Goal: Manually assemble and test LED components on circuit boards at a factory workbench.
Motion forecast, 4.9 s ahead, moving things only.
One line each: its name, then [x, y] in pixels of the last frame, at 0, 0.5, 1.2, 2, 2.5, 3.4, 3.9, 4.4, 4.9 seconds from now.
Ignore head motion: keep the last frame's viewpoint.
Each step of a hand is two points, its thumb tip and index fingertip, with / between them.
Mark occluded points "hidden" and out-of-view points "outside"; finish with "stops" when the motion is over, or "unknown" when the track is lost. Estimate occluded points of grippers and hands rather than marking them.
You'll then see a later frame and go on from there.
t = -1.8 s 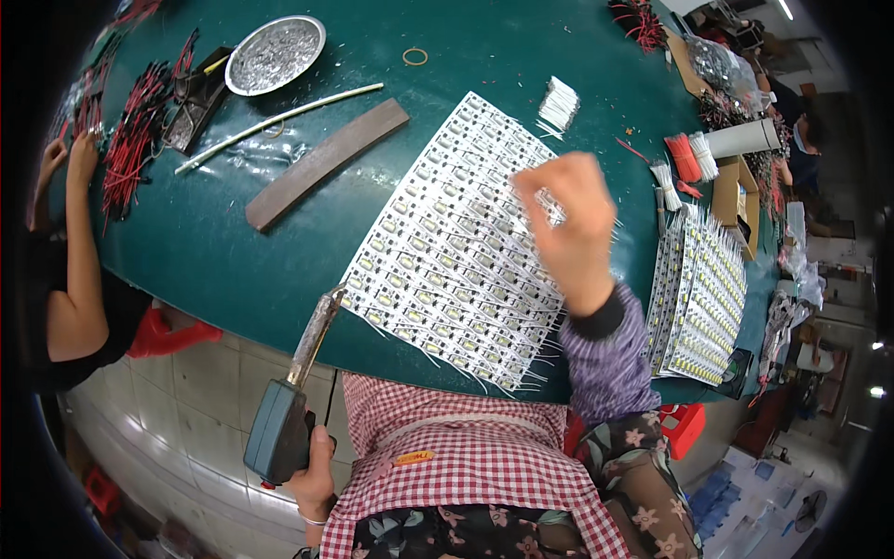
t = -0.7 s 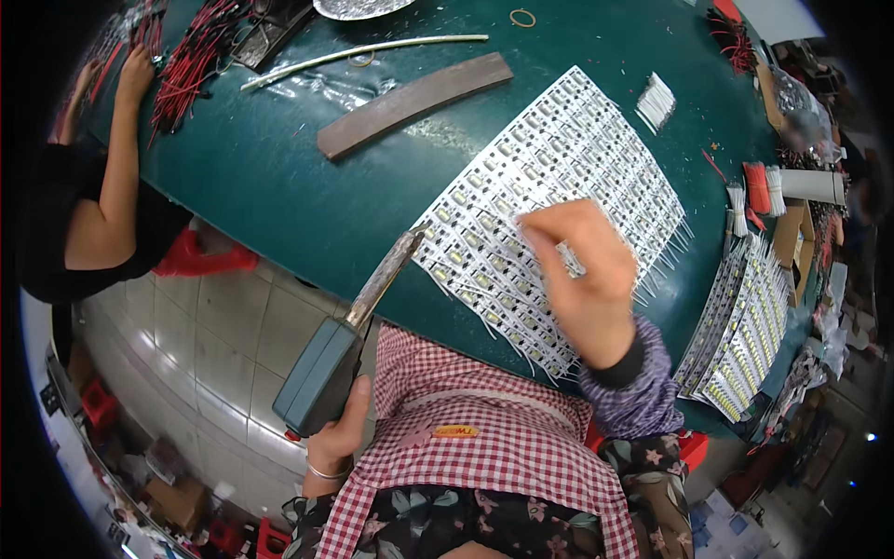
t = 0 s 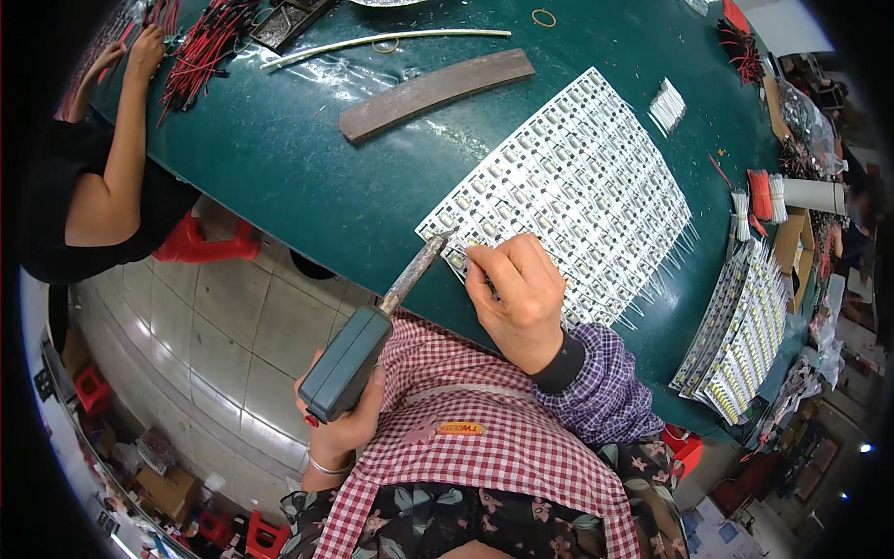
teal soldering gun: [356, 347] [350, 347] [355, 342] [351, 347] [322, 313] [309, 178] [315, 121] [322, 103] [322, 106]
bundle of short white wires: [668, 106] [668, 106] [668, 106] [668, 106] [668, 106] [668, 106] [655, 104] [652, 94] hidden
left hand: [375, 377]/[365, 361] [374, 374]/[362, 359] [375, 372]/[364, 358] [374, 372]/[365, 359] [358, 345]/[328, 305] [319, 222]/[330, 197] [304, 165]/[326, 158] [318, 145]/[305, 170] [309, 154]/[269, 202]
right hand: [480, 264]/[480, 255] [480, 263]/[478, 253] [492, 249]/[491, 238] [488, 249]/[488, 239] [510, 255]/[508, 249] [653, 134]/[673, 105] [639, 130]/[665, 79] [652, 108]/[658, 90] [647, 100]/[652, 91]

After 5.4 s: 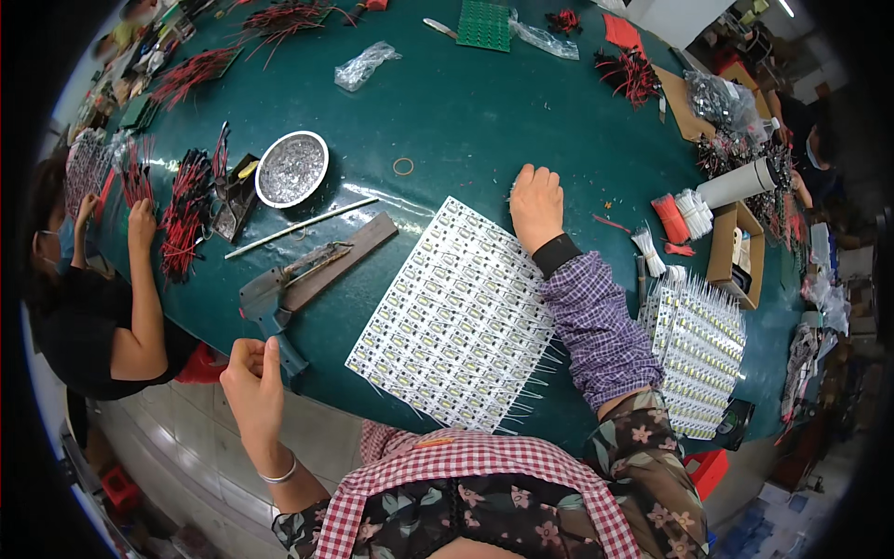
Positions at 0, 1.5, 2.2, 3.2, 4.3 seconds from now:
bundle of short white wires: hidden [462, 296] [489, 272] [491, 275] [486, 280]
left hand: [271, 338]/[267, 355] [459, 330]/[469, 274] [410, 294]/[402, 254] [432, 289]/[429, 284] [449, 318]/[460, 274]
right hand: [525, 186]/[527, 179] [449, 304]/[431, 279] [478, 277]/[463, 266] [478, 269]/[463, 267] [470, 282]/[454, 269]

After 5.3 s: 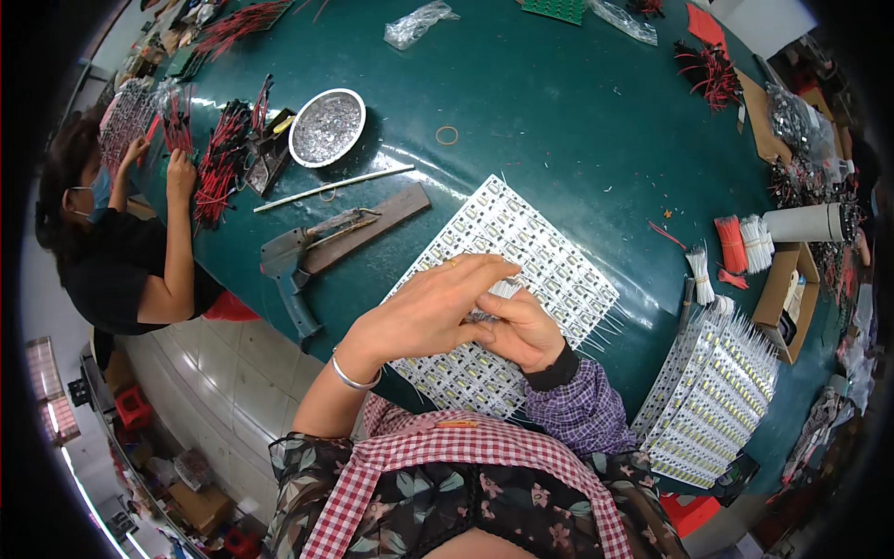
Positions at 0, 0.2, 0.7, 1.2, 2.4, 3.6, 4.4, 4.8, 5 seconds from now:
bundle of short white wires: [496, 299] [496, 297] [494, 303] [514, 282] [530, 266] [541, 261] stops
left hand: [486, 330]/[517, 267] [487, 332]/[519, 271] [488, 337]/[514, 289] [488, 207]/[482, 194] [501, 210]/[494, 196] [514, 258]/[503, 254] [507, 170]/[501, 168] [517, 258]/[510, 253] [529, 281]/[540, 236]
right hand: [480, 294]/[463, 267] [477, 297]/[460, 268] [475, 299]/[459, 266] [506, 266]/[497, 277] [527, 260]/[524, 254] [543, 247]/[531, 235] [551, 245]/[539, 240] [550, 244]/[532, 235] [543, 249]/[529, 237]

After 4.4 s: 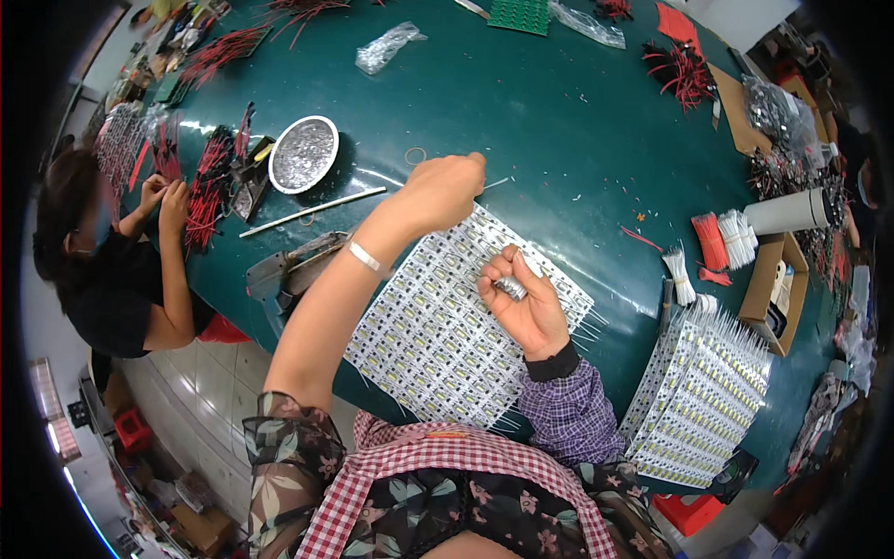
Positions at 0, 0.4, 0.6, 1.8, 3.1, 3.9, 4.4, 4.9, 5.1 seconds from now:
bundle of short white wires: [517, 278] [509, 273] [512, 277] [490, 300] [459, 309] [457, 306] [473, 305] [477, 306] [481, 311]
left hand: [474, 186]/[468, 184] [484, 272]/[478, 267] [495, 293]/[502, 250] [484, 333]/[522, 278] [486, 334]/[470, 305] [469, 328]/[467, 272] [465, 346]/[496, 275] [472, 351]/[500, 287] [470, 352]/[503, 292]
right hand: [520, 257]/[507, 252] [518, 256]/[500, 248] [510, 262]/[496, 251] [483, 287]/[465, 274] [436, 328]/[429, 314] [439, 317]/[428, 326] [467, 289]/[445, 289] [470, 293]/[446, 289] [476, 292]/[451, 298]

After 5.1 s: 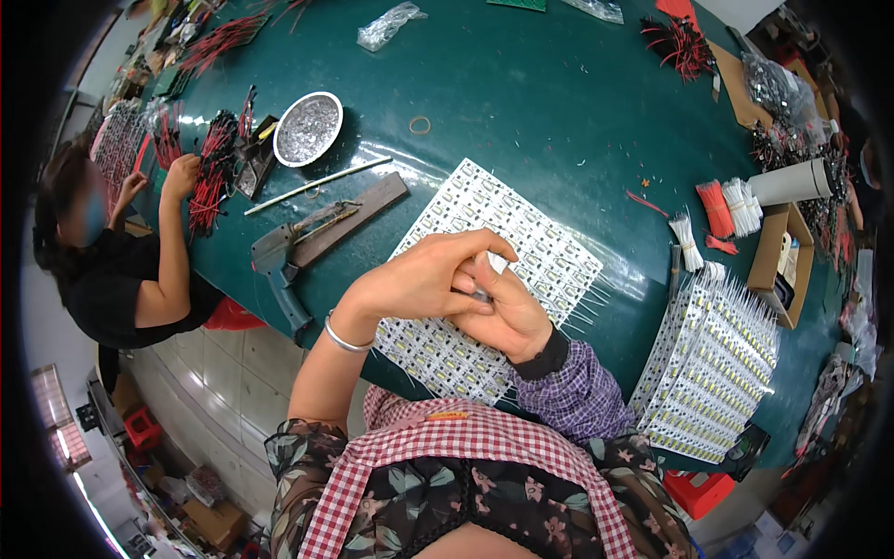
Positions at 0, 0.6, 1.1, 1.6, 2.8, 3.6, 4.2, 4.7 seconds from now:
bundle of short white wires: [490, 273] [496, 273] [535, 244] [501, 267] [513, 241] [438, 290] [504, 237] [451, 268]
tan rubber band: [419, 124] [419, 127] [446, 177] [481, 245] hidden [465, 274] [456, 267] [449, 262]
left hand: [480, 316]/[512, 253] [419, 144]/[420, 127] [472, 176]/[463, 178] [471, 235]/[464, 232] [442, 317]/[433, 329] [482, 328]/[471, 230] [373, 245]/[381, 265] [440, 276]/[441, 206]
right hand: [485, 252]/[460, 259] [491, 233]/[495, 281] [509, 225]/[486, 219] [463, 267]/[463, 278] [492, 223]/[487, 251] [427, 306]/[427, 288] [491, 218]/[468, 244] [426, 290]/[439, 271]

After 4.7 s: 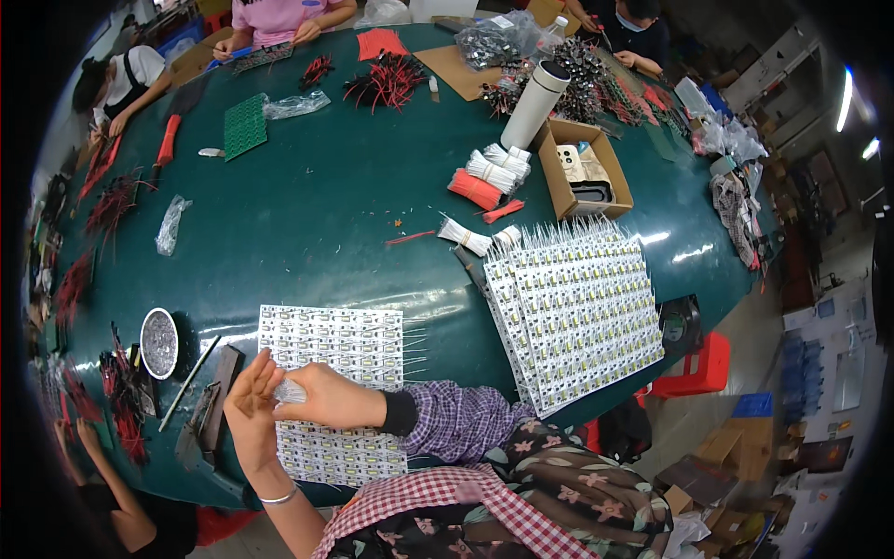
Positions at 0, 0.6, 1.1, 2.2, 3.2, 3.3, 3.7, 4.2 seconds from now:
white LED circuit board panel: [335, 391] [335, 391] [342, 393] [325, 379] [560, 301] [574, 299] [584, 292] [583, 288]
bundle of short white wires: [289, 393] [324, 348] [454, 180] hidden hidden hidden hidden hidden
left hand: [275, 403]/[257, 354] [276, 378]/[276, 368] [288, 374]/[279, 359] [275, 331]/[254, 304] [511, 319]/[512, 323] [524, 322]/[522, 324] [525, 320]/[511, 323] [532, 319]/[534, 326]
right hand: [280, 417]/[286, 399] [315, 366]/[329, 344] [413, 235]/[423, 190] [444, 344]/[452, 303] [641, 256]/[623, 266] [651, 262]/[634, 269] [647, 245]/[628, 255] [642, 245]/[620, 251]

